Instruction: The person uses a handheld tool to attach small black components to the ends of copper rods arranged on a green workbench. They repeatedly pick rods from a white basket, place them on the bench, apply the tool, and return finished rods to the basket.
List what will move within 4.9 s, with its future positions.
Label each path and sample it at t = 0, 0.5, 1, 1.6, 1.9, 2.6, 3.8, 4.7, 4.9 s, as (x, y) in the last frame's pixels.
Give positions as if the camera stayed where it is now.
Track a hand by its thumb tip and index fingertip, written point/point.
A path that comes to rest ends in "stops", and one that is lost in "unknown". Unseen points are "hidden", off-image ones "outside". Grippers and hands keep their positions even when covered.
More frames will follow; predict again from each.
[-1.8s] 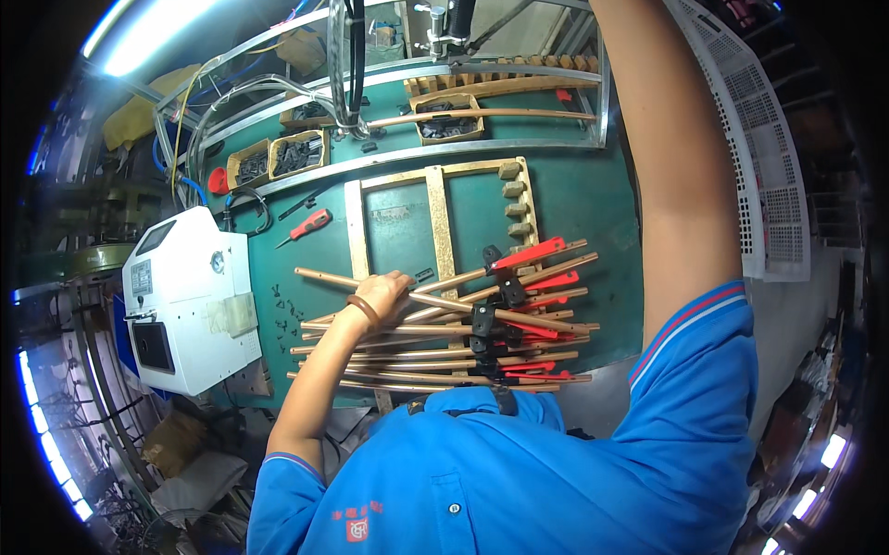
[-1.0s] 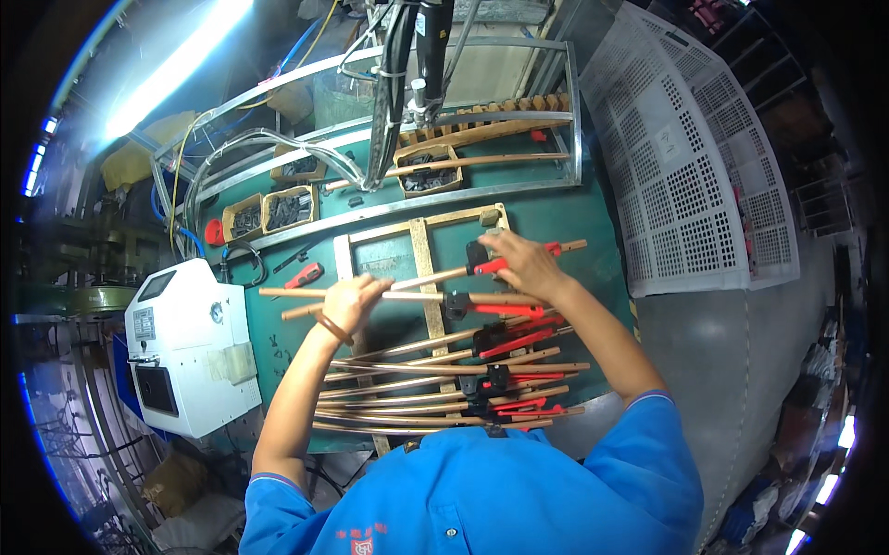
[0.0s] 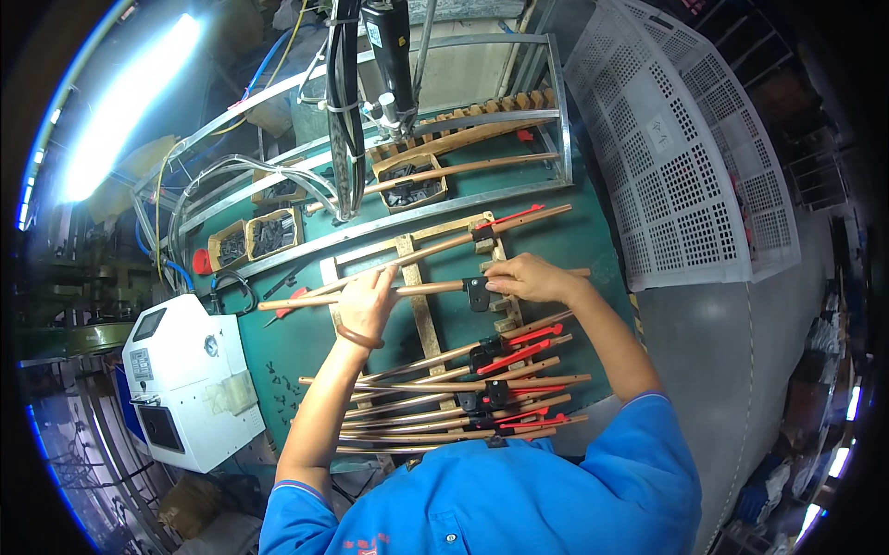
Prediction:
copper rod with red lever: (424, 289) (433, 265) stops
copper rod with red lever: (442, 358) (442, 358) (447, 355) (443, 279) (445, 277) (441, 288) stops
copper rod with red lever: hidden hidden hidden (437, 377) (437, 377) (437, 377) (448, 296) (447, 309) (447, 309)
copper rod with red lever: hidden hidden hidden hidden hidden (438, 395) (438, 395) (450, 343) (454, 335)
left hand: (402, 291)/(396, 277) (406, 281)/(395, 266) (404, 377)/(396, 371) (399, 294)/(399, 285) (399, 290)/(398, 283) (401, 373)/(398, 347) (413, 309)/(406, 309) (408, 354)/(410, 339) (411, 349)/(415, 333)
right hand: (489, 287)/(488, 274) (507, 258)/(504, 243) (514, 340)/(511, 316) (520, 255)/(520, 250) (522, 262)/(518, 251) (524, 310)/(520, 286) (544, 276)/(541, 267) (551, 320)/(552, 305) (549, 307)/(549, 300)

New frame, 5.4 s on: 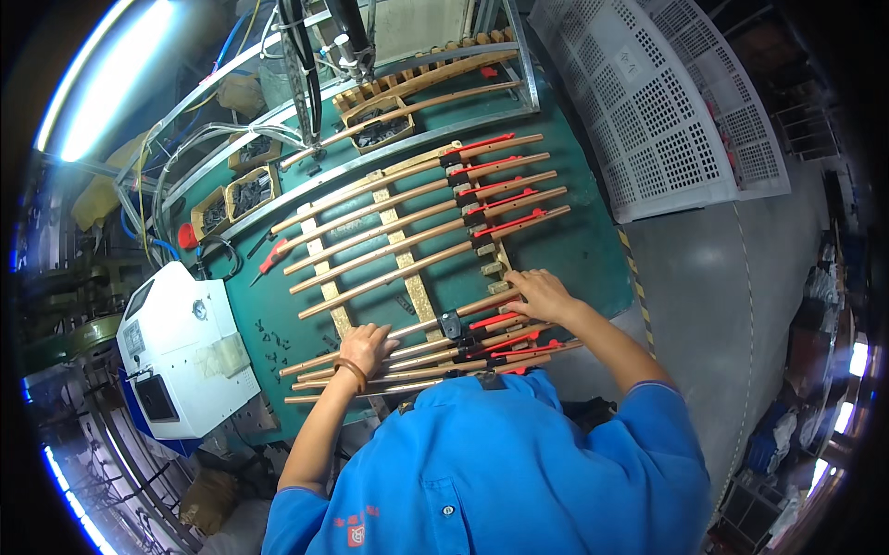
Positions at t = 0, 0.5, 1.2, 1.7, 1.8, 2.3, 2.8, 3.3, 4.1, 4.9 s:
copper rod with red lever: (417, 329) (436, 269) (439, 277) stops
copper rod with red lever: hidden (425, 346) (425, 347) (445, 300) stops
copper rod with red lever: hidden hidden hidden (431, 356) (431, 356) (431, 357) (441, 316) (452, 316) stops
copper rod with red lever: hidden hidden hidden hidden hidden hidden (453, 371) (453, 371) (465, 339) (459, 337)
left hand: (393, 341)/(389, 327) (425, 278)/(418, 275) (382, 276)/(364, 243) (406, 321)/(405, 307) (408, 324)/(408, 310) (407, 349)/(409, 331) (426, 325)/(420, 321) (439, 328)/(446, 317) (432, 354)/(429, 344) (416, 371)/(412, 356)
right hand: (511, 301)/(514, 283) (551, 243)/(554, 231) (520, 326)/(522, 300) (547, 277)/(545, 264) (548, 277)/(546, 264) (533, 307)/(533, 282) (546, 300)/(540, 285) (551, 282)/(550, 276) (563, 316)/(562, 302) (539, 326)/(541, 306)

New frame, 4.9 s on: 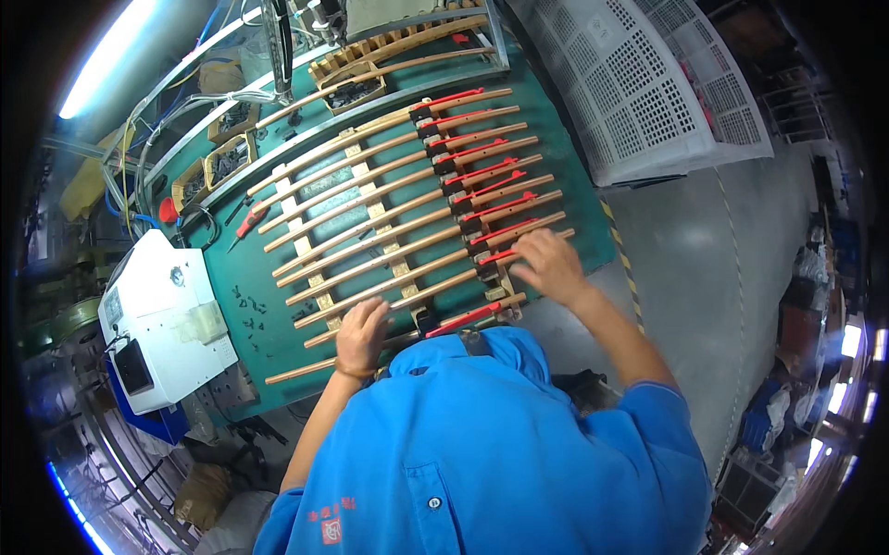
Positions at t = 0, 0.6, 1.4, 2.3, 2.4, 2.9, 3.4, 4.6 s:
copper rod with red lever: (396, 343) (434, 317) (440, 310) stops
copper rod with red lever: hidden hidden hidden hidden hidden (506, 487) (513, 541) (472, 345)
left hand: (391, 327)/(386, 311) (416, 327)/(419, 315) (407, 308)/(388, 282) (560, 466)/(563, 461) (573, 470)/(576, 464) (551, 461)/(550, 458) (535, 489)/(532, 482) (442, 364)/(424, 349)
right hand: (517, 274)/(518, 253) (550, 285)/(556, 269) (519, 260)/(526, 227) (472, 432)/(462, 440) (488, 462)/(483, 469) (514, 472)/(507, 470) (499, 526)/(507, 519) (518, 319)/(512, 307)

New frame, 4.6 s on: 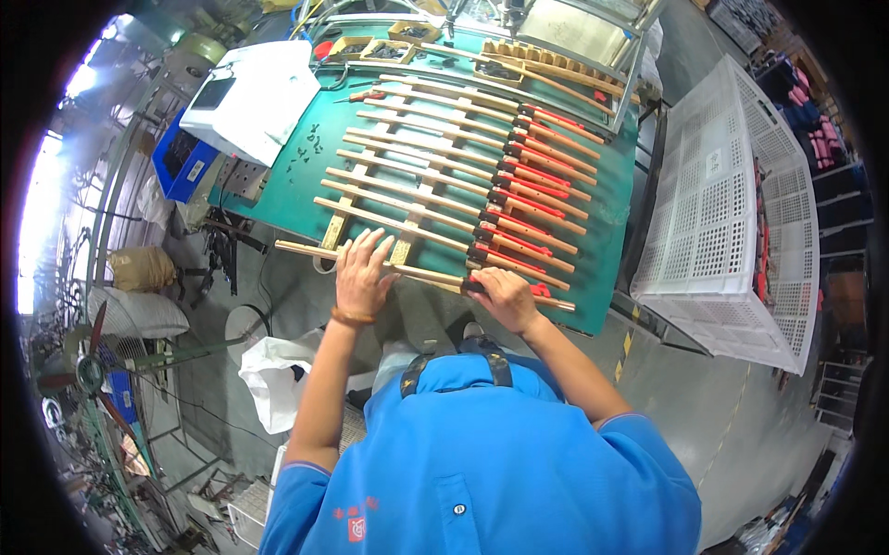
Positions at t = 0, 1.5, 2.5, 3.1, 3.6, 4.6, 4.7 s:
copper rod with red lever: (424, 275) (417, 257) stops
left hand: (391, 275)/(389, 243) (381, 200)/(383, 169) (394, 138)/(394, 114) (395, 139)/(394, 115) unknown
right hand: (476, 295)/(478, 276) (517, 238)/(537, 217) (530, 177)/(548, 158) stops

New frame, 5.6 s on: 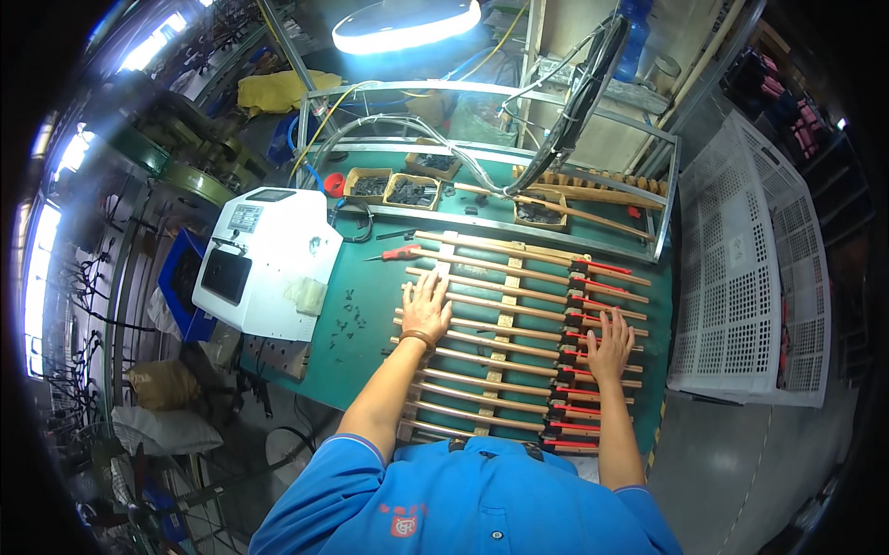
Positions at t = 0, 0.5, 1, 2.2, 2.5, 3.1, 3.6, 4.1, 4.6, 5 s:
small black plastic components: hidden hidden hidden (416, 188) (413, 183) (441, 286) (506, 369) (498, 391) (486, 373) (503, 360)
right hand: (594, 334)/(604, 312) (593, 333)/(605, 312) (591, 333)/(604, 314) (423, 196)/(424, 185) (416, 187)/(416, 178) (438, 294)/(434, 285) (500, 373)/(504, 366) (522, 384)/(517, 379) (506, 365)/(500, 367) (511, 348)/(507, 353)

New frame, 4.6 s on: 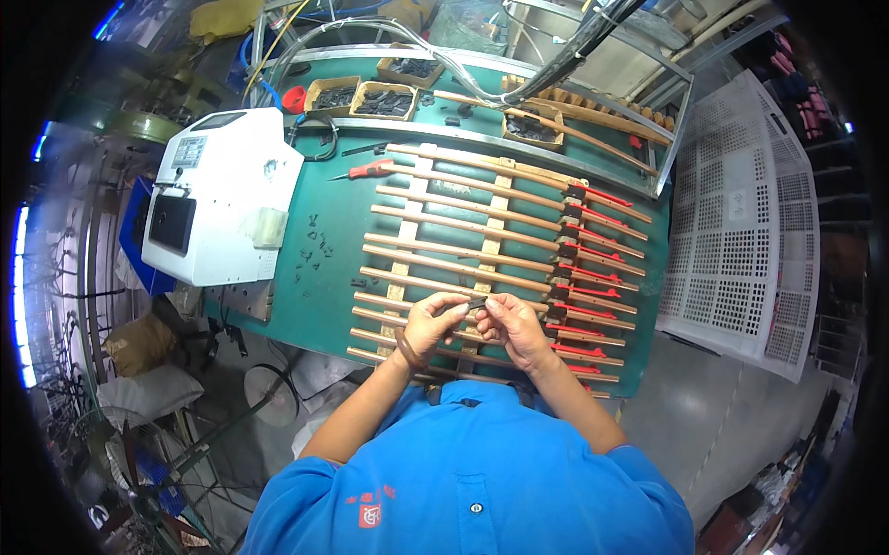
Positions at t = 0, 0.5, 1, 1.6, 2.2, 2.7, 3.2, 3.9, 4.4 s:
small black plastic components: (469, 309) (489, 295) (494, 289) (457, 189) (447, 183) (477, 169) hidden hidden hidden
black hanging electric screwdriver: (600, 19) (600, 19) (600, 19) (600, 19) (641, 48) (592, 74) (582, 83) (571, 80) (579, 81)
left hand: (465, 309)/(468, 301) (484, 291)/(484, 291) (491, 289)/(492, 284) (457, 200)/(453, 193) (449, 192)/(445, 185) (475, 176)/(471, 166) (483, 175)/(481, 167) (483, 168)/(487, 167) (483, 169)/(489, 163)
right hand: (493, 301)/(485, 303) (499, 281)/(494, 287) (504, 287)/(497, 275) (627, 109)/(654, 85) (607, 37)/(623, 22) (567, 58)/(596, 35) (561, 65)/(577, 45) (538, 75)/(546, 63) (551, 78)/(565, 62)

